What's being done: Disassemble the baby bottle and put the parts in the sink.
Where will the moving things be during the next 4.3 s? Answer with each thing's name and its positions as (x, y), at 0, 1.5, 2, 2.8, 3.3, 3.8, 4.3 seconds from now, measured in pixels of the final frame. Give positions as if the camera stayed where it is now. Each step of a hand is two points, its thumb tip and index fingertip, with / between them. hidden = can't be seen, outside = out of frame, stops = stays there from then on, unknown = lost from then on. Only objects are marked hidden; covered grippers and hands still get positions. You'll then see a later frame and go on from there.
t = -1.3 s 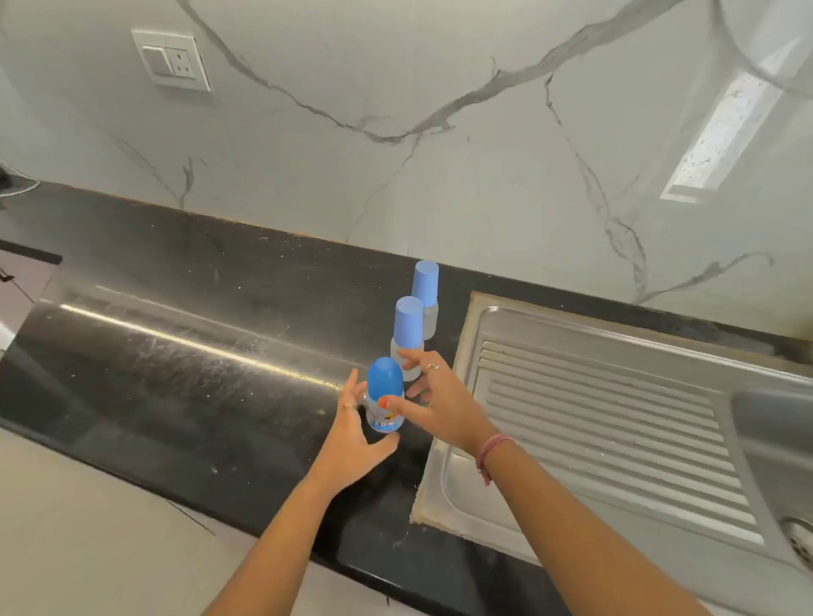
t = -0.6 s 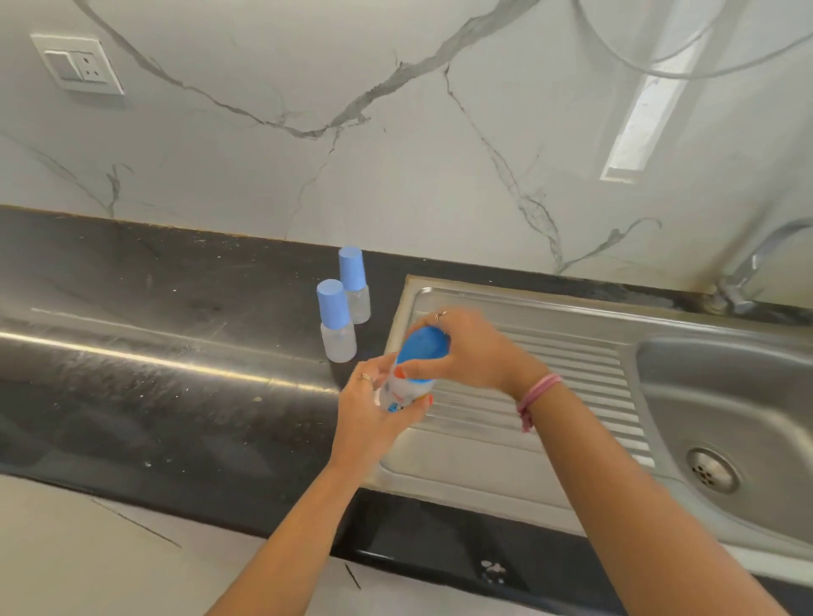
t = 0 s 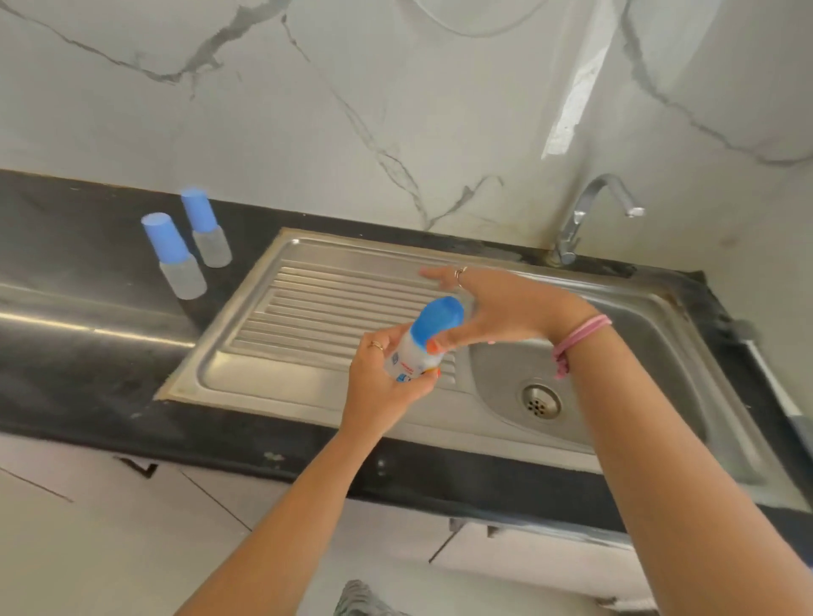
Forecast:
small clear printed baby bottle: (406, 362) (519, 311) (524, 325) (531, 352) (544, 352) (551, 340) (576, 352)
dark blue dome cap: (441, 316) (561, 279) (602, 301) (586, 443) stops
bright blue screw ring: (423, 334) (530, 310) (524, 324) (532, 352) (556, 350) (566, 344) (590, 357)
clear silicone nipple: hidden hidden (527, 314) (536, 342) (557, 341) (580, 339) hidden
left hand: (437, 374)/(415, 336) (530, 336)/(521, 301) (530, 345)/(519, 315) (539, 375)/(526, 344) (548, 375)/(535, 343) (561, 368)/(547, 338) (553, 377)/(570, 343)
right hand: (424, 343)/(417, 282) (548, 306)/(538, 287) (581, 317)/(579, 297) (571, 422)/(573, 419) (545, 336)/(556, 359) (560, 342)/(559, 354) (581, 379)/(592, 376)

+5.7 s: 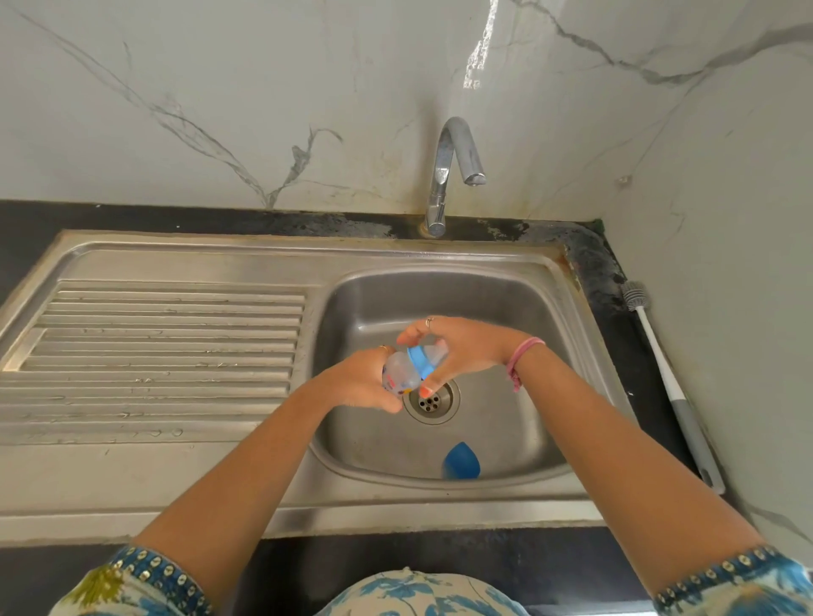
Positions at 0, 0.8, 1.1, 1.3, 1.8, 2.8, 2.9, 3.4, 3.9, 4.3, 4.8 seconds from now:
small clear printed baby bottle: (399, 373) (395, 377) (394, 371) (393, 367) (391, 357) stops
bright blue screw ring: (420, 362) (439, 336) (436, 355) (438, 358) (433, 353) (410, 310) (408, 307) (416, 299) (409, 293) (412, 306) (404, 295)
clear silicone nipple: (436, 352) (458, 329) (452, 350) (453, 355) (448, 345) (426, 303) (424, 300) (426, 304) (429, 308) (431, 311) (411, 294)
left hand: (401, 406)/(406, 375) (396, 425)/(387, 389) (398, 449)/(394, 416) (396, 453)/(395, 424) (410, 384)/(400, 365) (409, 318)/(412, 296) (407, 315)/(411, 292) (412, 307)/(415, 285) (407, 297)/(410, 278) (407, 309)/(415, 286) (407, 294)/(416, 285)
right hand: (418, 389)/(399, 341) (441, 358)/(426, 323) (435, 377)/(426, 344) (435, 382)/(429, 348) (432, 375)/(435, 333) (426, 306)/(428, 293) (425, 303)/(426, 291) (427, 297)/(433, 291) (420, 291)/(425, 284) (442, 308)/(435, 301) (428, 289)/(413, 277)

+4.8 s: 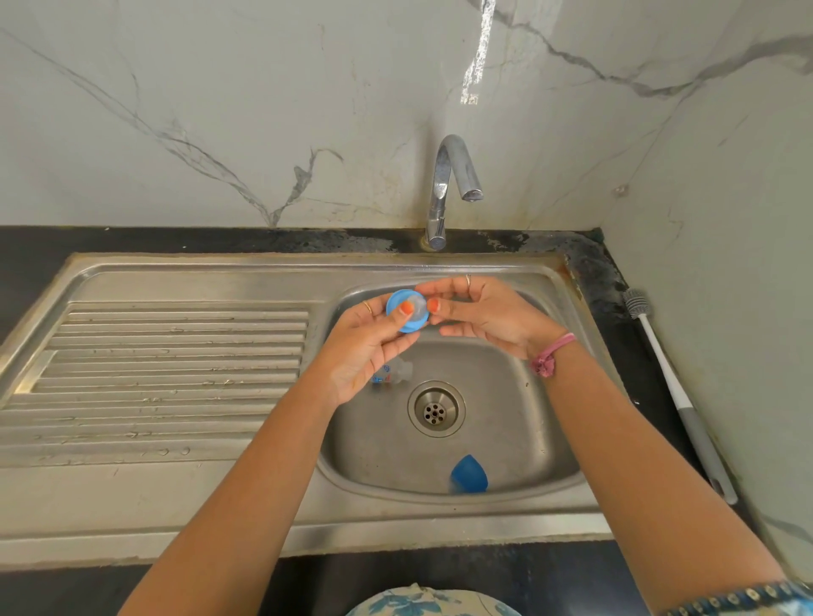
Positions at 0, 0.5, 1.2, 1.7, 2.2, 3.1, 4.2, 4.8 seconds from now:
bright blue screw ring: (406, 310) (402, 315) (408, 310) (419, 313) (425, 310) (417, 323) (393, 404) (382, 460)
clear silicone nipple: (413, 309) (408, 318) hidden hidden hidden hidden (453, 351) (441, 457)
left hand: (409, 309)/(418, 299) (414, 317)/(419, 302) (408, 312)/(413, 299) (419, 321)/(418, 294) (425, 323)/(413, 281) (420, 325)/(414, 305) (384, 404)/(389, 388) (377, 450)/(378, 437)
right hand: (429, 304)/(415, 293) (417, 317)/(407, 302) (415, 329)/(412, 312) (423, 332)/(422, 315) (425, 319)/(426, 304) (419, 324)/(416, 316) (462, 349)/(449, 333) (451, 453)/(438, 456)

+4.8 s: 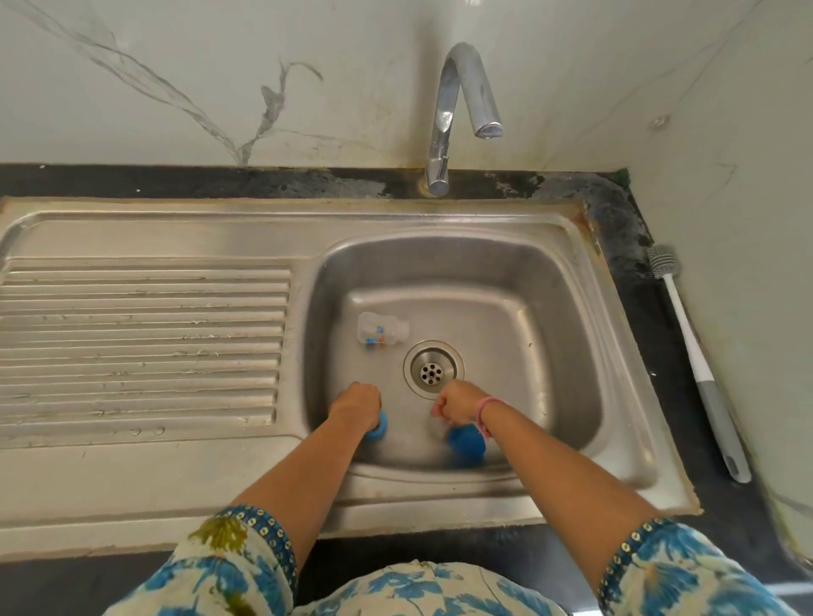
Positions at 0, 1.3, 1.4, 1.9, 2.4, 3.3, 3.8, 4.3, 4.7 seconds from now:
frosted plain baby bottle: hidden outside outside outside outside outside (121, 428) (216, 515) (284, 382)
periwinkle cylindrical cap: hidden outside outside outside outside outside (28, 570) outside (338, 384)
periwinkle screw ring: hidden outside outside outside outside outside (106, 467) (249, 521) (324, 366)
left hand: (371, 415)/(373, 401) (270, 393)/(284, 383) (240, 407)/(256, 399) outside outside outside (72, 533)/(75, 438) outside/(238, 548) (279, 438)/(308, 378)
right hand: (449, 418)/(435, 420) (368, 362)/(356, 359) (349, 364)/(335, 357) (74, 416)/(54, 412) outside outside outside/(124, 490) outside/(227, 444) (349, 397)/(334, 330)

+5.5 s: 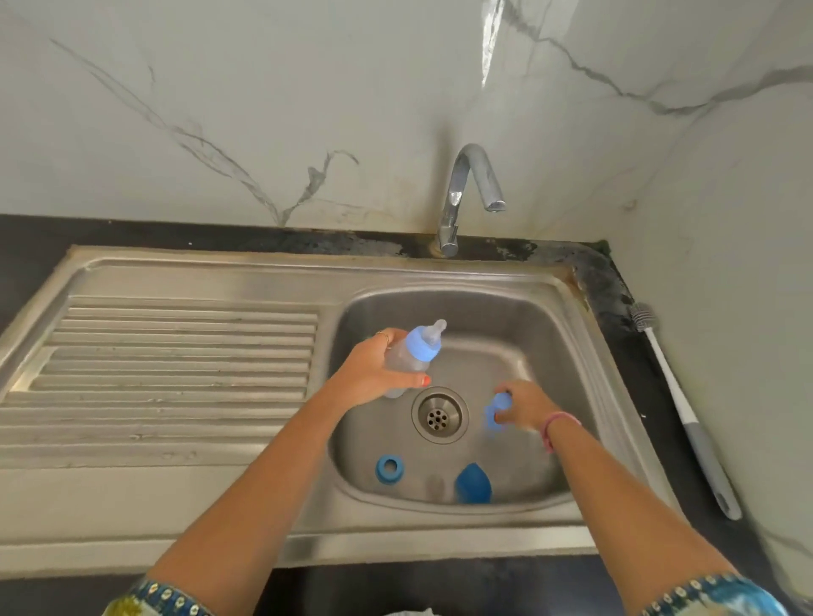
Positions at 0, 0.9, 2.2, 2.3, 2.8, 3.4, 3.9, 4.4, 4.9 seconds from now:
frosted plain baby bottle: (401, 365) (436, 366) (440, 354) (443, 357) (454, 362) (454, 353) (459, 349) (461, 354) (440, 362)
periwinkle cylindrical cap: (499, 409) (507, 449) stops
periwinkle screw ring: (423, 343) (461, 352) (453, 328) (463, 333) (469, 324) (461, 304) (472, 304) (480, 309) (526, 315)
clear silicone nipple: (436, 330) hidden (471, 312) (479, 321) (477, 305) (471, 281) (485, 282) (490, 292) (539, 300)
left hand: (428, 379)/(413, 342) (465, 381)/(449, 342) (457, 370)/(434, 333) (451, 378)/(430, 340) (489, 378)/(456, 348) (479, 360)/(458, 338) (486, 361)/(453, 335) (483, 368)/(454, 342) (462, 373)/(430, 356)
right hand: (498, 418)/(497, 393) (475, 343)/(471, 339) (457, 322)/(439, 341) (448, 322)/(439, 337) (447, 329)/(440, 326) (473, 302)/(466, 282) (491, 284)/(476, 268) (469, 305)/(474, 282) (524, 299)/(528, 297)

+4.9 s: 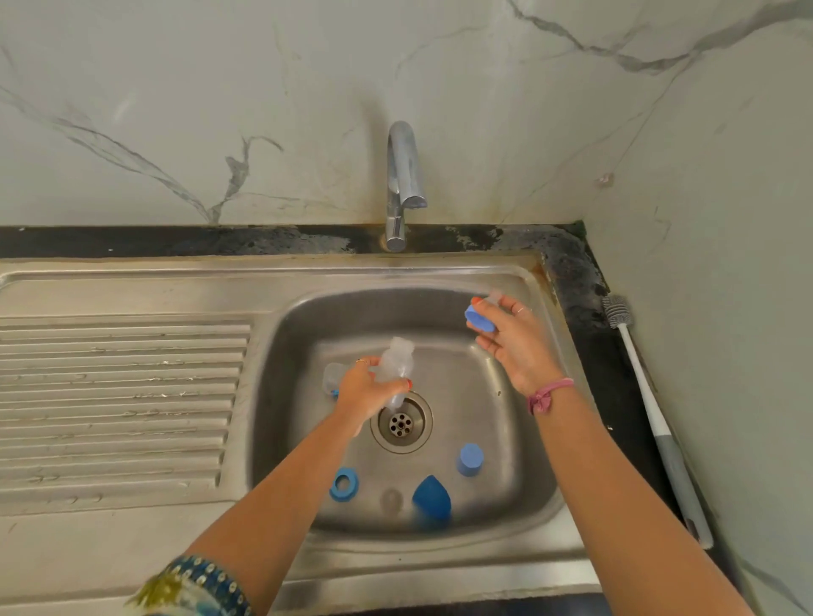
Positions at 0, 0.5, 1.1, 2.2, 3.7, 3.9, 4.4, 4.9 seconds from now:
frosted plain baby bottle: (394, 368) (409, 354) (419, 372) stops
periwinkle screw ring: (480, 318) (479, 336) (466, 332) (377, 378) (395, 394) (455, 366) (487, 417) (479, 437)
clear silicone nipple: (492, 301) (488, 320) (476, 316) (396, 378) (369, 409) (396, 416) (438, 420) (451, 426)
left hand: (413, 384)/(381, 363) (418, 363)/(388, 349) (404, 358)/(392, 329) (381, 401)/(378, 351) (381, 382)/(401, 389) (409, 392)/(412, 398) (456, 422)/(447, 414) (459, 424)/(454, 418)
right hand: (473, 302)/(482, 297) (471, 319)/(480, 314) (458, 326)/(466, 317) (397, 383)/(398, 369) (385, 421)/(382, 360) (438, 386)/(451, 347) (495, 424)/(487, 407) (481, 423)/(474, 409)

